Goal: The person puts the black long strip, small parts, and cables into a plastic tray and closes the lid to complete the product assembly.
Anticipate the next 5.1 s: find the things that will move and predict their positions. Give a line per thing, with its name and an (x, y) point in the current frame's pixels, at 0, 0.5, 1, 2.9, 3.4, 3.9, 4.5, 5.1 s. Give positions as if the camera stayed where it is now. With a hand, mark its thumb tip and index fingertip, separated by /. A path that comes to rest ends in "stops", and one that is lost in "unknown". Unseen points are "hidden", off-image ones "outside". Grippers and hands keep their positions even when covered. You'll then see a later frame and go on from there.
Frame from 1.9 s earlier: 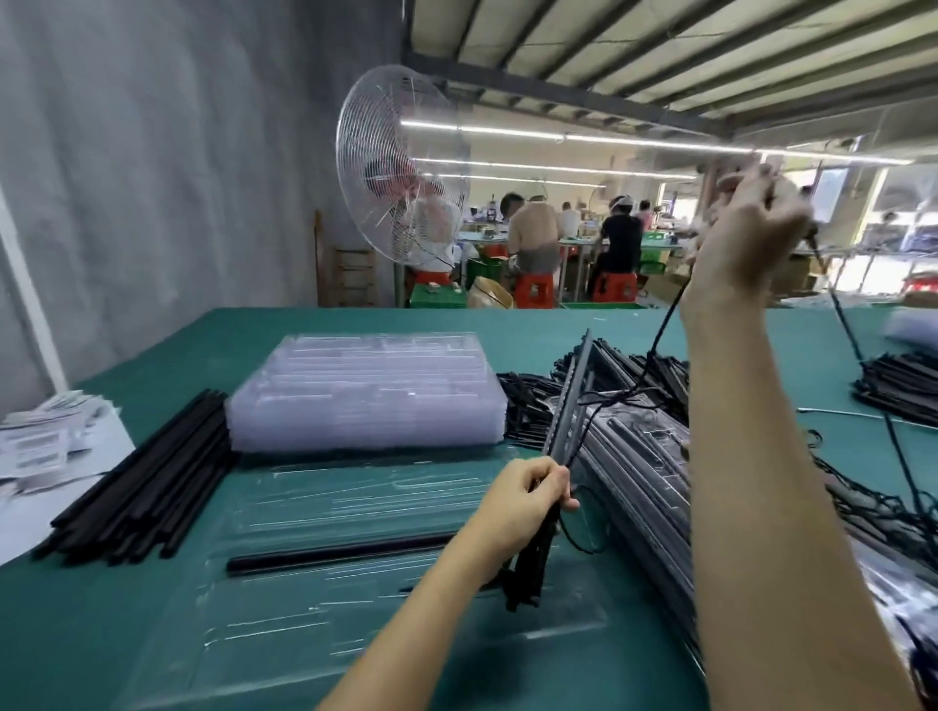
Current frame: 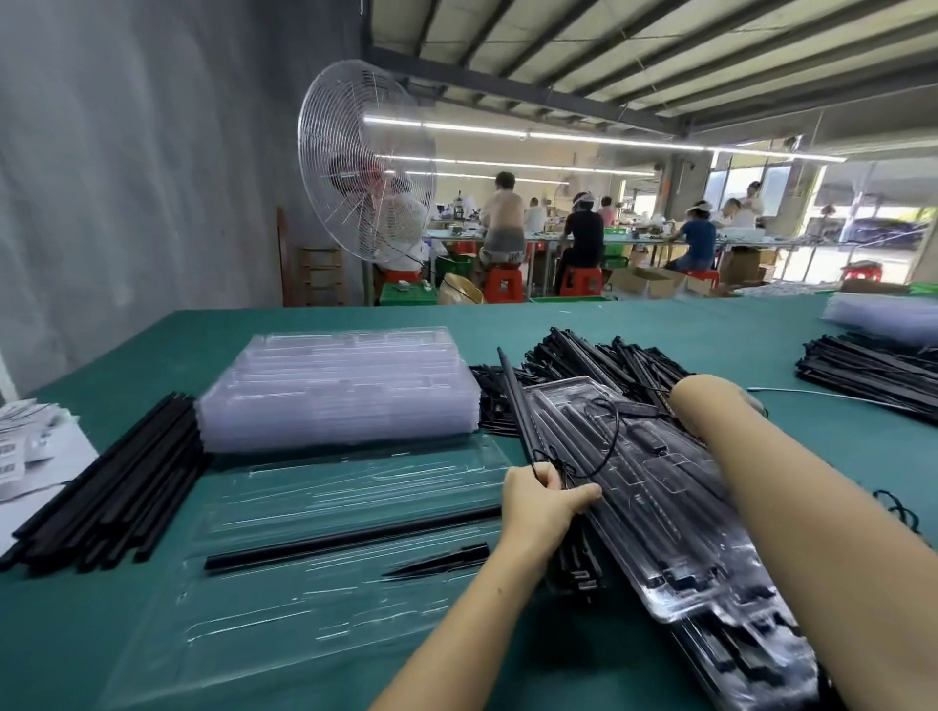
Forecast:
bundle of long black strips: (542, 466) (578, 445) (503, 431) hidden hidden (607, 423) (546, 345) (575, 376)
black cable with inline controller: hidden (632, 283) (596, 378) hidden hidden (779, 430) (763, 457) (803, 463)
left hand: (600, 492)/(547, 493) (628, 485)/(586, 486) (525, 391)/(501, 422) unknown

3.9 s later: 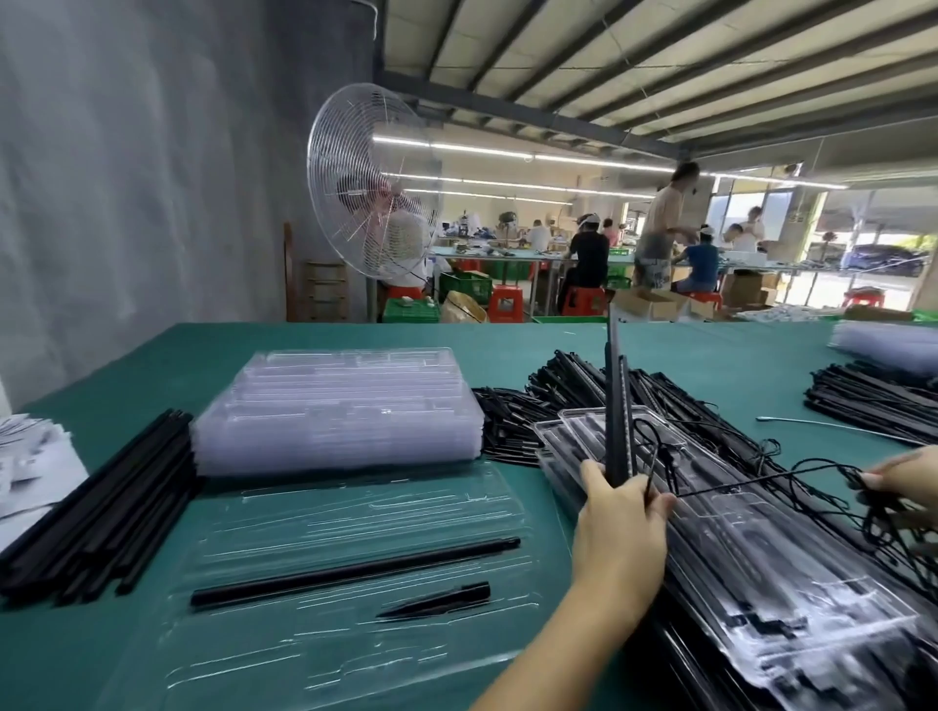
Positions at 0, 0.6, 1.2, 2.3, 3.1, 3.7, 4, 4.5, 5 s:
bundle of long black strips: (620, 462) (557, 379) (587, 411) (531, 410) (217, 478) (295, 491) (307, 497) (311, 554) (345, 571)
black cable with inline controller: (799, 474) (784, 502) (825, 509) (636, 253) (546, 556) (531, 497) (399, 494) (540, 498) (540, 498)
left hand: (667, 486)/(650, 511) (603, 386)/(592, 416) (632, 413)/(631, 446) (572, 408)/(574, 434) (254, 500)/(243, 410) (306, 509)/(316, 453) (317, 512)/(324, 453) (284, 593)/(315, 516) (295, 610)/(291, 547)
right hand: (814, 503)/(867, 514) (812, 525)/(816, 533) (862, 551)/(874, 542) (639, 264)/(619, 230) (654, 293)/(655, 271) (483, 448)/(505, 435) (430, 477)/(438, 459) (476, 483)/(459, 484) (472, 507)/(498, 510)

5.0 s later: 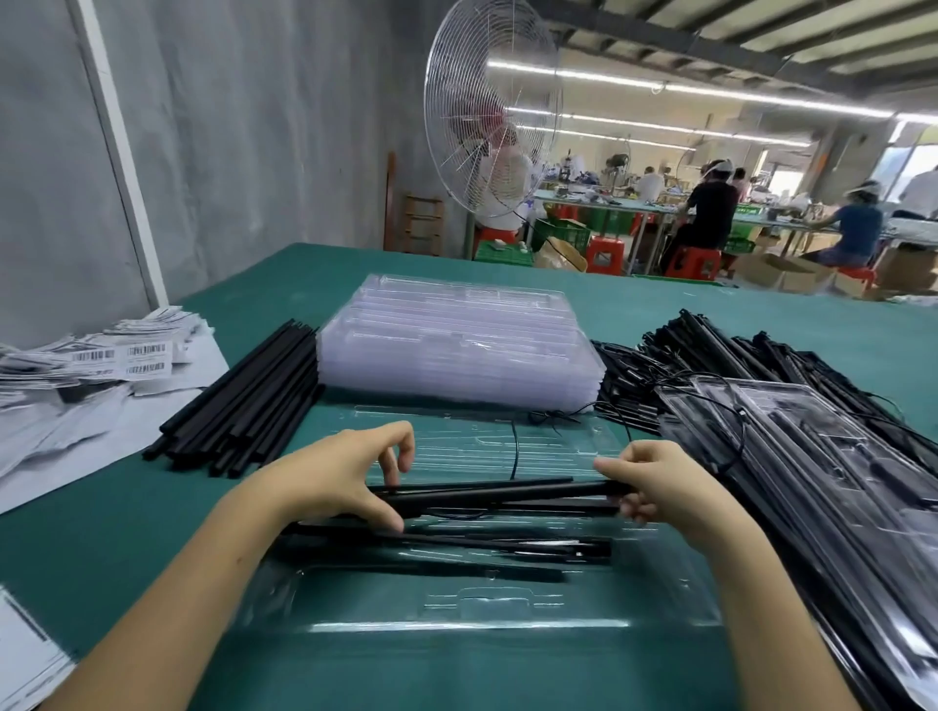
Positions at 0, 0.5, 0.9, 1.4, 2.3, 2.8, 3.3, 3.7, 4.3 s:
bundle of long black strips: (454, 501) (463, 522) (461, 526) (446, 529) (483, 477) (492, 414) (447, 431) (441, 442) (459, 506)
black cable with inline controller: (725, 466) (725, 466) (725, 466) (683, 482) (542, 425) (562, 452) (573, 438) (671, 485) (631, 459)
left hand: (408, 529)/(407, 469) (422, 536)/(419, 488) (386, 539)/(363, 502) (339, 523)/(343, 503) (344, 442)/(350, 452) (324, 414)/(335, 428) (315, 425)/(303, 446) (313, 430)/(296, 452) (343, 473)/(328, 487)
right hand: (588, 463)/(618, 472) (584, 497)/(624, 499) (586, 514)/(615, 513) (506, 447)/(496, 445) (558, 404)/(545, 408) (588, 444)/(569, 472) (602, 434)/(569, 445) (603, 399)/(622, 438) (607, 386)/(629, 411)

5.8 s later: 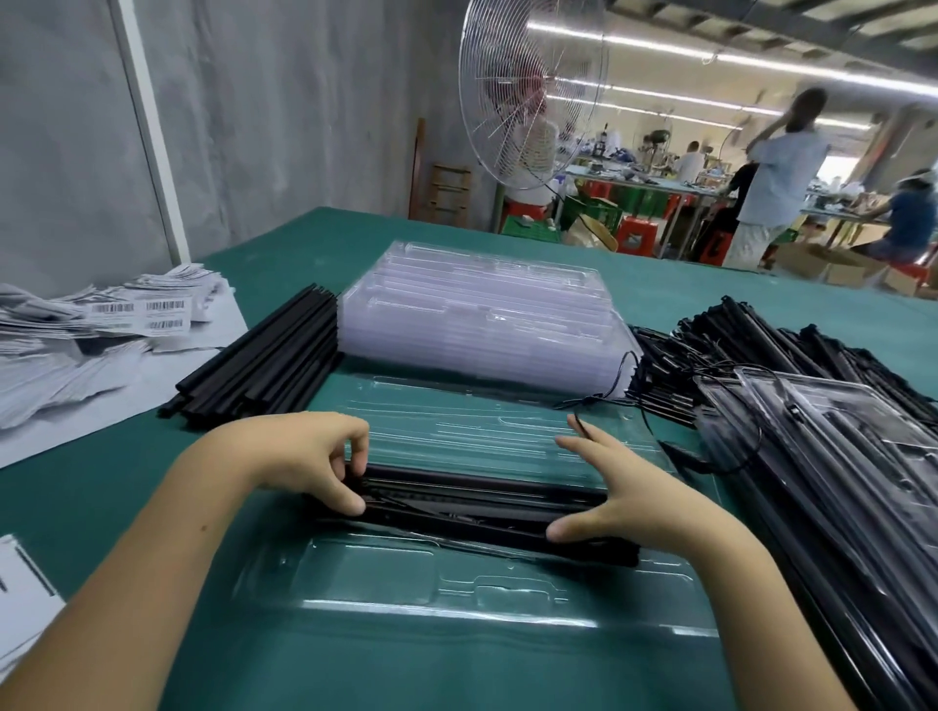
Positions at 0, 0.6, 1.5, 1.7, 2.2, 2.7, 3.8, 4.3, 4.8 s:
bundle of long black strips: (472, 507) (470, 514) (489, 521) (492, 522) (495, 521) (492, 517) (491, 528) stops
black cable with inline controller: (686, 459) (686, 459) (684, 463) (682, 462) (687, 468) (685, 468) (777, 314) (828, 215) (770, 205)
left hand: (364, 511)/(360, 474) (365, 500)/(369, 482) (411, 488)/(380, 492) (419, 506)/(380, 487) (415, 511)/(386, 490) (411, 508)/(384, 487) (404, 507)/(392, 489) stops
right hand: (540, 531)/(546, 425) (533, 546)/(557, 424) (725, 523)/(702, 528) (733, 526)/(706, 527) (704, 558)/(698, 548) (707, 442)/(683, 446) (759, 284)/(742, 289) (892, 244)/(882, 183) (771, 243)/(804, 192)

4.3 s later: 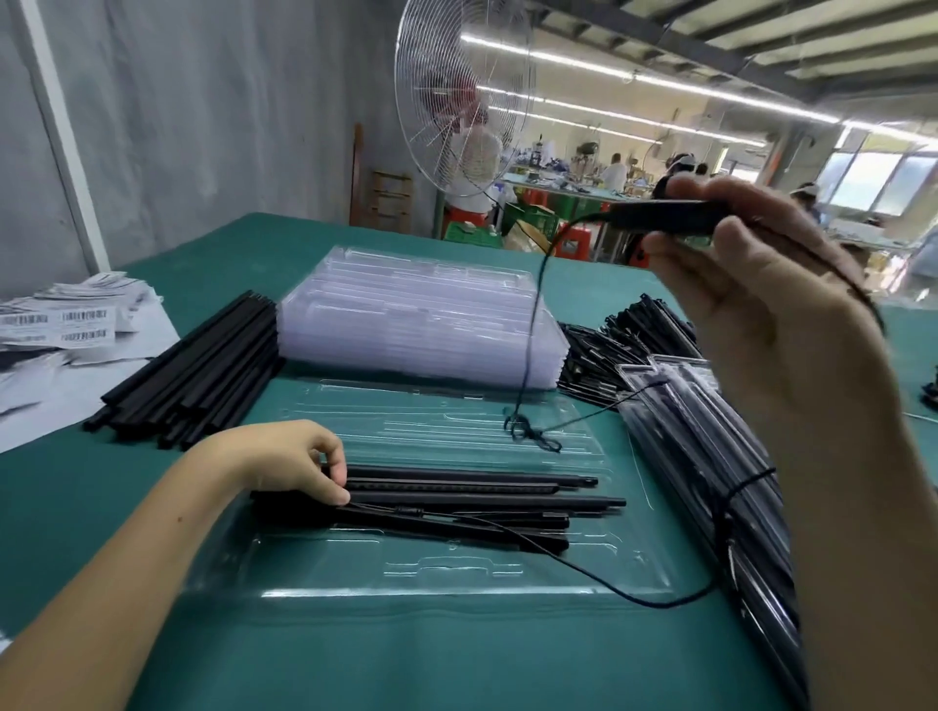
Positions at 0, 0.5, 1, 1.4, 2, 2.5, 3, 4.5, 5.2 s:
bundle of long black strips: (432, 504) (435, 503) (491, 502) stops
black cable with inline controller: (667, 217) (630, 210) (386, 561) (457, 551) (459, 563) (466, 572) stops
left hand: (352, 501)/(339, 485) (352, 498)/(339, 483) (355, 418)/(347, 480) (377, 406)/(362, 429) (297, 447)/(226, 482) (467, 575)/(462, 553) (462, 569)/(453, 553) (473, 570)/(458, 553) (473, 578)/(471, 558)
right hand: (721, 240)/(710, 193) (642, 239)/(662, 199) (443, 545)/(423, 576) (496, 562)/(443, 547) (488, 573)/(459, 549) (491, 577)/(457, 570) (651, 450)/(604, 476) (669, 485)/(697, 483) (591, 507)/(598, 524)

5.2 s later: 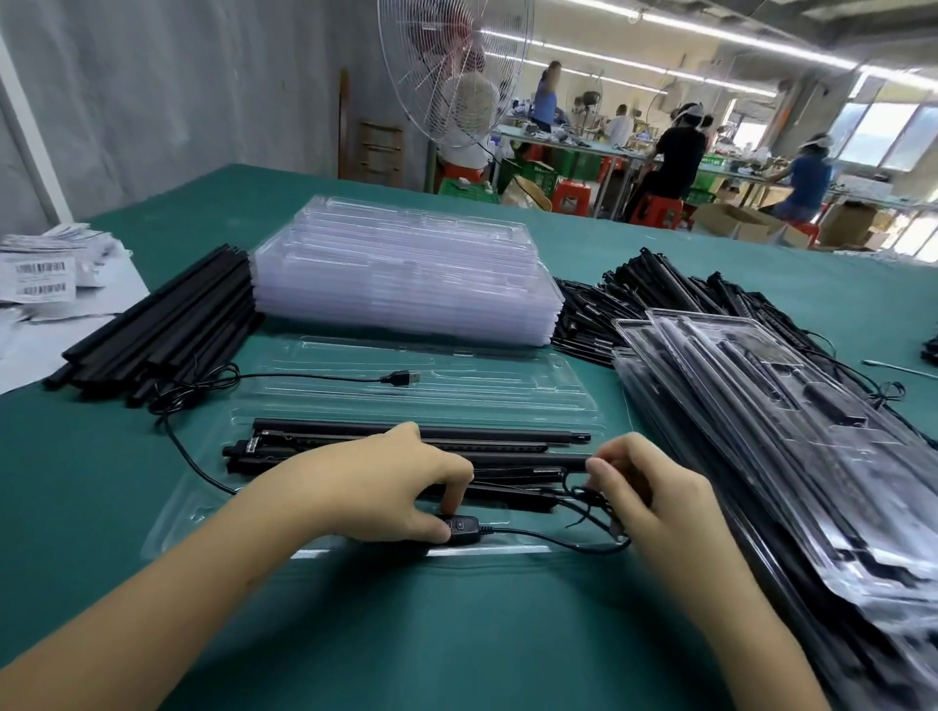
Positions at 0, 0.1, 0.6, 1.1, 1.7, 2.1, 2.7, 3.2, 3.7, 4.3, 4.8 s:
black cable with inline controller: (456, 531) (458, 530) (457, 532) (457, 531) (458, 528) (460, 528) (457, 529) (456, 530) (459, 532) (555, 524) (549, 520)
left hand: (459, 537)/(457, 516) (461, 536)/(464, 512) (464, 528)/(491, 484) (464, 530)/(491, 484) (463, 526)/(493, 483) (465, 525)/(495, 482) (463, 528)/(493, 484) (464, 515)/(484, 487) (505, 479)/(518, 443) (547, 507)/(575, 510) (559, 522)/(548, 441)
right hand: (583, 464)/(589, 481) (570, 463)/(575, 476) (536, 478)/(568, 481) (555, 503)/(551, 507) (590, 472)/(592, 485) (559, 482)/(572, 490) (571, 538)/(556, 508) (609, 512)/(556, 493) (614, 521)/(555, 463) (618, 519)/(576, 497) (568, 521)/(546, 442)

